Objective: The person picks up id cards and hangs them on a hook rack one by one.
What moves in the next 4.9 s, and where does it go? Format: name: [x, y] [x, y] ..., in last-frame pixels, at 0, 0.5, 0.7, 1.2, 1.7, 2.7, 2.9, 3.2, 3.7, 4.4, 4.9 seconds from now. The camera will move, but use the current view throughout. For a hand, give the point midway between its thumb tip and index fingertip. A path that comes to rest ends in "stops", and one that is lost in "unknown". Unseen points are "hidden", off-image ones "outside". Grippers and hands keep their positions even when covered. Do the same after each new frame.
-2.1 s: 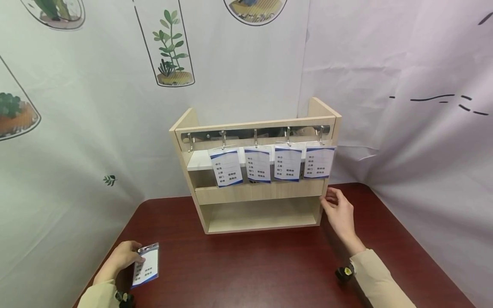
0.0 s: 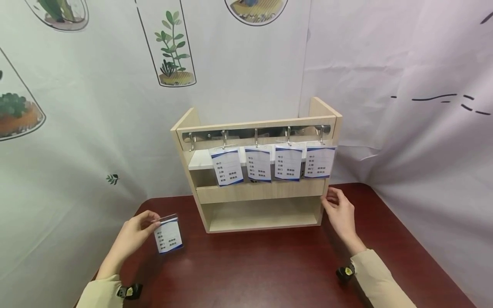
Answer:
white and blue ID card: [168, 234] [175, 221] [177, 218] [179, 208] [180, 198] [190, 182] [193, 179] [195, 176] [197, 172] stops
left hand: [153, 224] [158, 212] [162, 208] [161, 196] [162, 184] [170, 163] [172, 160] [173, 156] [176, 152] stops

